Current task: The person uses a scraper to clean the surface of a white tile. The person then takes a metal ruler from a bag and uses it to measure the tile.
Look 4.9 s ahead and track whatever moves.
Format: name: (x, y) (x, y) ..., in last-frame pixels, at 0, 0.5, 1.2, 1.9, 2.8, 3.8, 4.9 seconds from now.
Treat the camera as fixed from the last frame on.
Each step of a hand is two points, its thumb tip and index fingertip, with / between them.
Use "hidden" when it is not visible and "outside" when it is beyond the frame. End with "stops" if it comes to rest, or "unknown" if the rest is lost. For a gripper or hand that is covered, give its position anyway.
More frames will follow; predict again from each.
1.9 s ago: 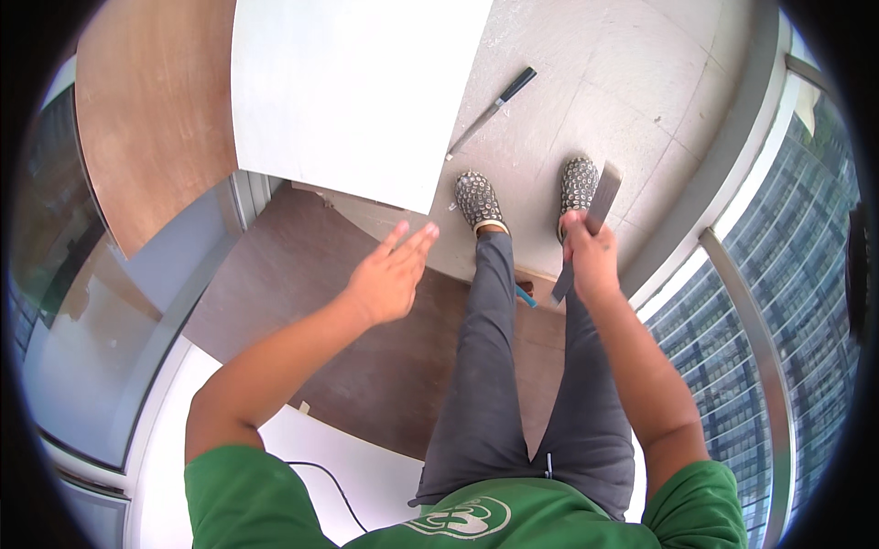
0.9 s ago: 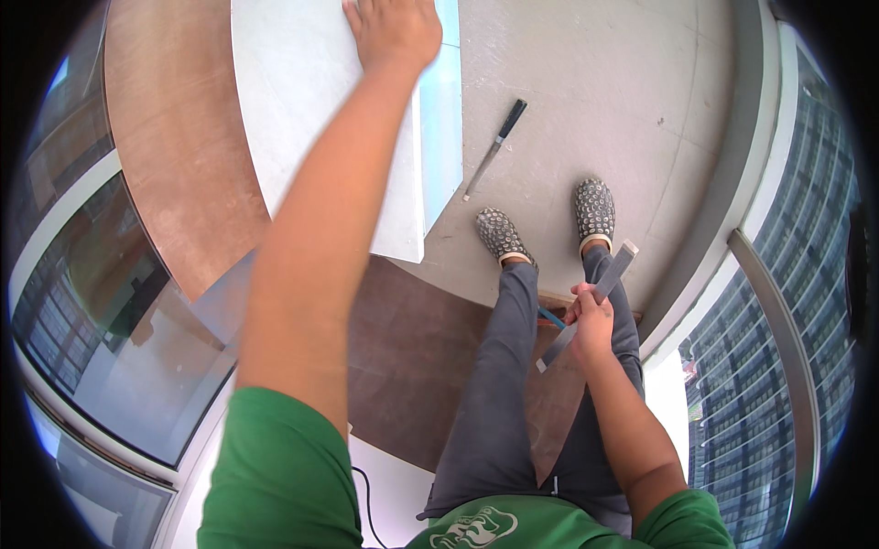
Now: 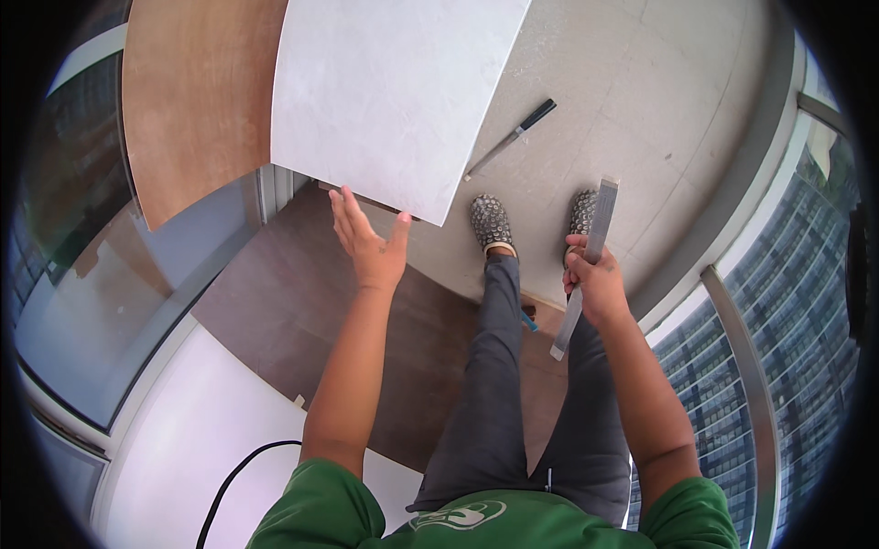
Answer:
flat metal ruler-like strip: (586, 269) (597, 254) (553, 85) (542, 130) (537, 104) (497, 187) (499, 212)
left hand: (403, 217)/(340, 188) (479, 148)/(385, 101) (343, 81)/(305, 68) stops
right hand: (570, 254)/(569, 242) (583, 231)/(575, 228) (540, 77)/(544, 72) (528, 126)/(537, 125) (517, 96)/(518, 93) (489, 191)/(485, 183) (487, 217)/(480, 207)

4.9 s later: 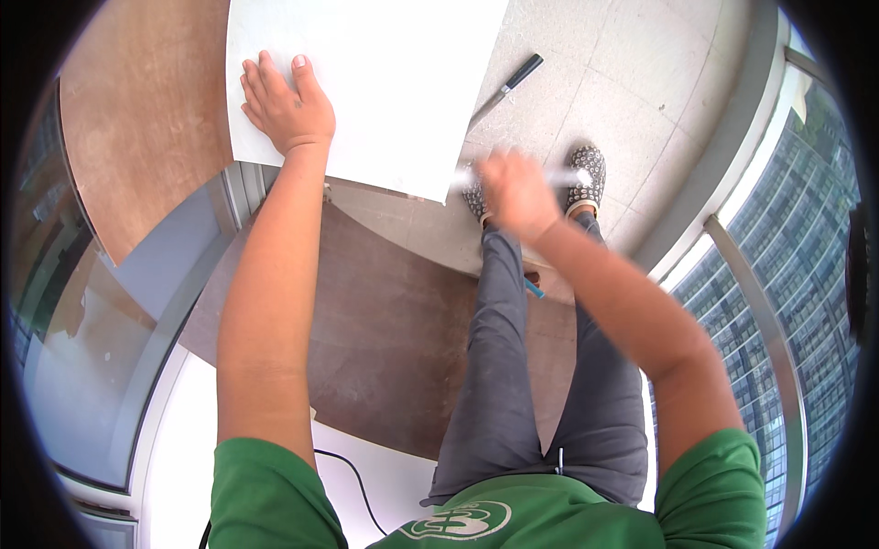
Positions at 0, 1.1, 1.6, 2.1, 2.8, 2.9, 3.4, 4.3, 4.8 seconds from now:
flat metal ruler-like strip: (505, 177) outside outside outside outside outside (529, 134) outside (550, 103)
right hand: (493, 184)/(484, 174) outside (538, 7)/outside outside outside outside (522, 136)/(508, 114) outside (545, 109)/(518, 76)

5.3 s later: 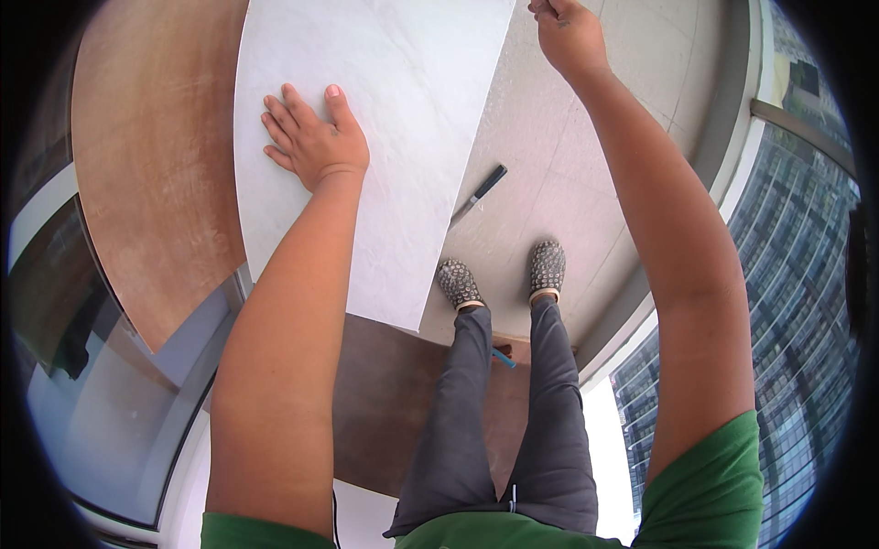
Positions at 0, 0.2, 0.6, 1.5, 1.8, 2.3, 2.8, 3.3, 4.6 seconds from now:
flat metal ruler-like strip: (552, 11) (532, 54) (522, 113) (455, 334) (466, 259) (519, 219) (518, 280) (627, 250) outside
right hand: (538, 6)/(533, 3) (522, 56)/(517, 45) (516, 119)/(507, 102) (448, 339)/(444, 331) (425, 268)/(457, 271) (492, 197)/(494, 205) (509, 249)/(507, 244) (619, 213)/(614, 213) outside

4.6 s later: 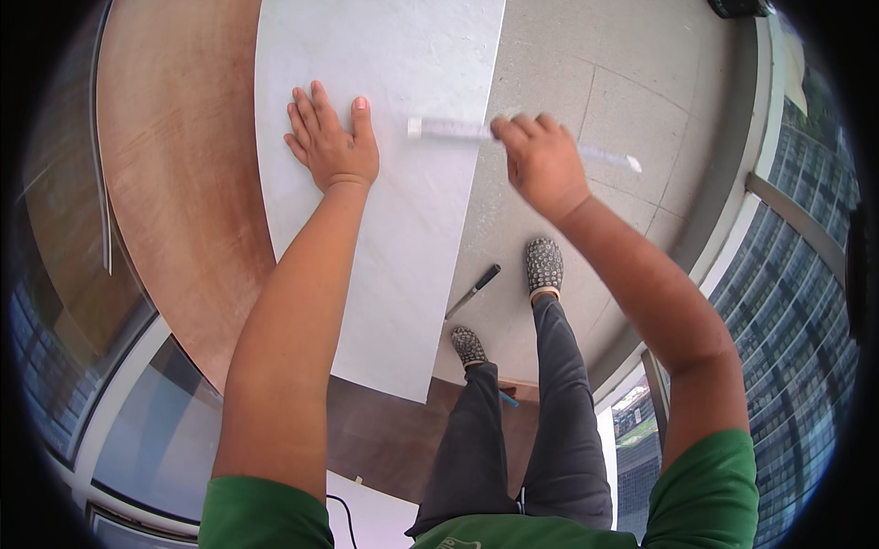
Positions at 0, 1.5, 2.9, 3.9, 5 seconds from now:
flat metal ruler-like strip: (527, 139) (507, 248) (486, 307) outside outside
right hand: (517, 147)/(498, 132) (495, 244)/(477, 226) (479, 318)/(464, 309) outside outside

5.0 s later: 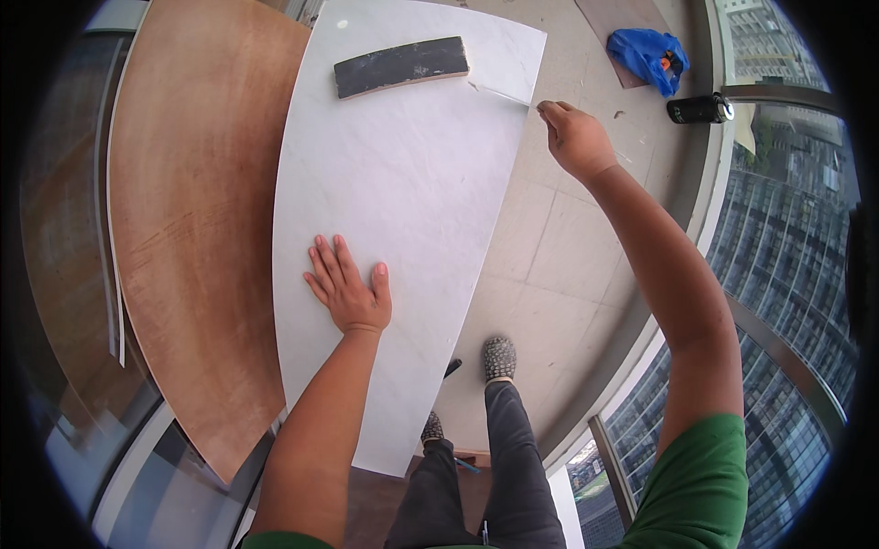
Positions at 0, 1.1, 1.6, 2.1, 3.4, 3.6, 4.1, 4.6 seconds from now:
flat metal ruler-like strip: (552, 115) (566, 40) (568, 40) (558, 49) (560, 58) (559, 59) (529, 198) (555, 90)
right hand: (555, 105)/(547, 97) (568, 50)/(559, 43) (562, 42)/(561, 43) (556, 52)/(554, 51) (555, 48)/(546, 43) (552, 55)/(546, 52) (522, 205)/(512, 189) (547, 94)/(546, 93)

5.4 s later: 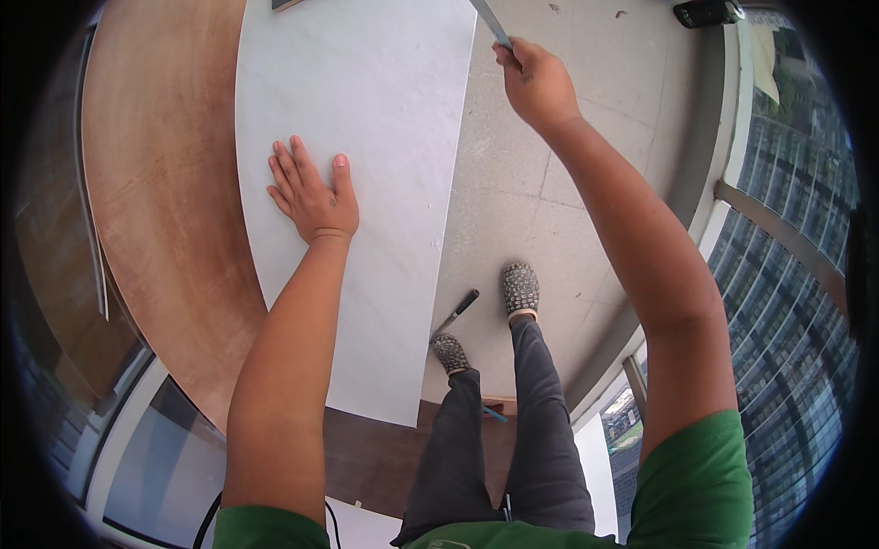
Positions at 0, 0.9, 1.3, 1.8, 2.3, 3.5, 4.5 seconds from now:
flat metal ruler-like strip: (515, 58) (509, 109) (483, 274) (474, 289) (568, 329) (527, 361) (556, 362)
right hand: (501, 62)/(499, 62) (500, 129)/(494, 119) (479, 271)/(472, 258) (477, 297)/(465, 286) (560, 329)/(556, 328) (516, 355)/(515, 352) (547, 354)/(544, 350)

